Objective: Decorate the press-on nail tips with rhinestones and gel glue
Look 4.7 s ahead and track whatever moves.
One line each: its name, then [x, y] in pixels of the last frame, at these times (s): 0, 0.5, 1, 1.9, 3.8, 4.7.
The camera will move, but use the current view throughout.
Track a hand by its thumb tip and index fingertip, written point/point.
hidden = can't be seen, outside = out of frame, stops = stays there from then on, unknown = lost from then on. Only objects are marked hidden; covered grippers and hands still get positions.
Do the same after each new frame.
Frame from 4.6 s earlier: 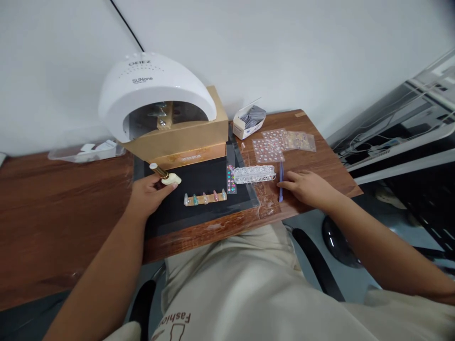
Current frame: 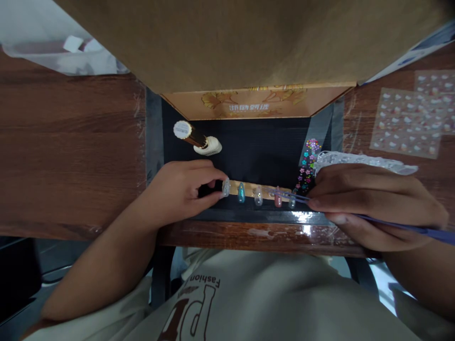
purple tweezers: [373, 221] [374, 220] [403, 205] [399, 210] [397, 204] [408, 201]
right hand: [331, 210]/[312, 215] [334, 214]/[316, 217] [377, 204]/[358, 210] [364, 211]/[346, 219] [366, 207]/[347, 212] unknown

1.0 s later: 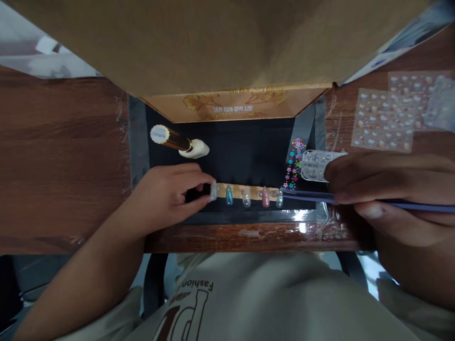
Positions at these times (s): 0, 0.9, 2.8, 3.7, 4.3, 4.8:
purple tweezers: [377, 202] [373, 206] [372, 201] [382, 197] [388, 195] [387, 196]
right hand: [354, 202]/[338, 208] [343, 208]/[327, 217] [345, 205]/[329, 210] unknown

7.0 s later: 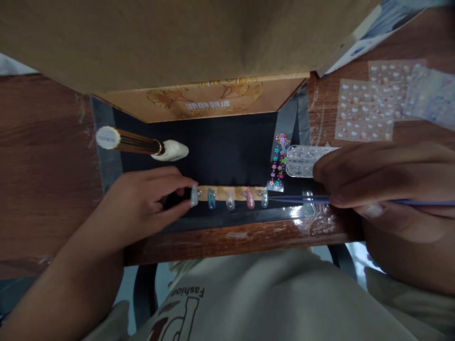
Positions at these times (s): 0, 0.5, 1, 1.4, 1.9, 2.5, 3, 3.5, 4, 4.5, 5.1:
purple tweezers: [365, 201] [365, 203] [367, 202] [363, 201] [349, 209] [328, 228] [337, 251] [318, 257] [308, 246] stops
left hand: [189, 195]/[196, 189] [191, 197]/[196, 189] [190, 198]/[196, 189] [191, 198]/[196, 191] [190, 199]/[196, 194] [196, 208]/[198, 198] stops
right hand: [364, 206]/[337, 214] [356, 207]/[334, 217] [358, 208]/[336, 217] [357, 204]/[341, 215] [334, 215]/[321, 220] [307, 228]/[293, 233] [288, 241]/[276, 251] [279, 247]/[268, 251] [276, 239]/[263, 240] stops

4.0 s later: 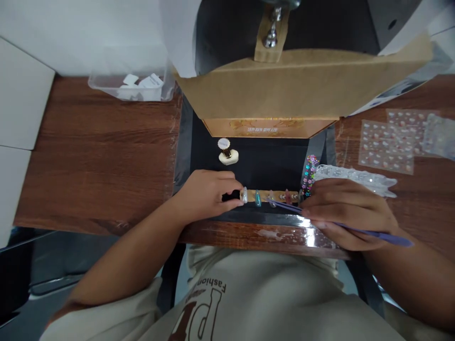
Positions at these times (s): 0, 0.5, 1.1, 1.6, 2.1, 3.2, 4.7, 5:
purple tweezers: [341, 224] [340, 223] [341, 223] [339, 222] [341, 222] [338, 226] outside outside
left hand: [241, 201]/[240, 195] [241, 201]/[240, 195] [241, 200]/[240, 194] [242, 200]/[240, 194] [242, 200]/[240, 194] [242, 200]/[241, 195] [239, 198]/[235, 183] [217, 208]/[214, 191]
right hand: [315, 220]/[305, 220] [316, 220]/[304, 220] [316, 220]/[305, 220] [315, 220]/[305, 220] [316, 221]/[305, 220] [316, 224]/[303, 226] outside [443, 239]/outside

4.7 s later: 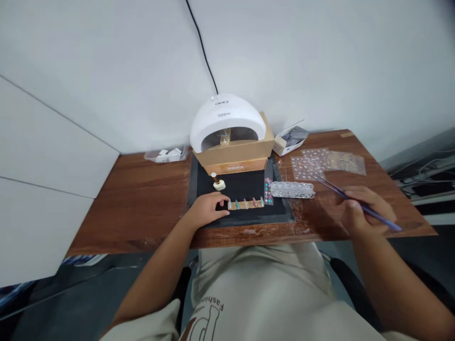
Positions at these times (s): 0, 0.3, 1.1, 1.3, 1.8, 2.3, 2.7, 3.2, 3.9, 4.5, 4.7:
purple tweezers: [359, 204] [372, 220] [372, 206] [370, 206] [370, 204] [337, 200] [328, 201] stops
wooden stand with teal, pink and silver nail tips: [246, 204] [246, 204] [246, 204] [246, 204] [246, 204] [246, 204] [246, 204] [246, 204] [248, 203] [234, 200] [223, 177]
wooden stand with pale grey-blue nail tips: [225, 138] [225, 138] [222, 139] [221, 138] [197, 184] [180, 213] [189, 207] [188, 203] stops
left hand: [230, 210]/[227, 202] [215, 211]/[213, 204] [228, 144]/[214, 145] [224, 144]/[213, 145] [199, 196]/[193, 206] [172, 225]/[166, 226] [183, 222]/[178, 229] [190, 225]/[184, 213] [232, 210]/[232, 203] [223, 215]/[218, 216] [212, 198]/[203, 203]
right hand: [344, 200]/[341, 197] [355, 215]/[357, 212] [357, 207]/[352, 199] [355, 207]/[349, 199] [357, 206]/[352, 200] [335, 206]/[326, 197] [333, 205]/[322, 199] [332, 211]/[322, 200] [337, 209]/[334, 201] stops

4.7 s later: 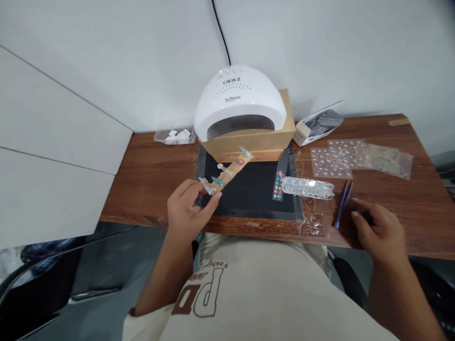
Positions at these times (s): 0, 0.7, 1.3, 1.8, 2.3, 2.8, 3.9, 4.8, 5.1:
wooden stand with teal, pink and silver nail tips: [227, 173] [233, 132] [232, 126] stops
left hand: [214, 193]/[206, 196] [224, 150]/[216, 153] [236, 134]/[223, 142] [234, 142]/[232, 138] [228, 97]/[219, 60] [246, 83]/[241, 72] [158, 212]/[153, 200] [186, 200]/[184, 197] [192, 203]/[190, 200]

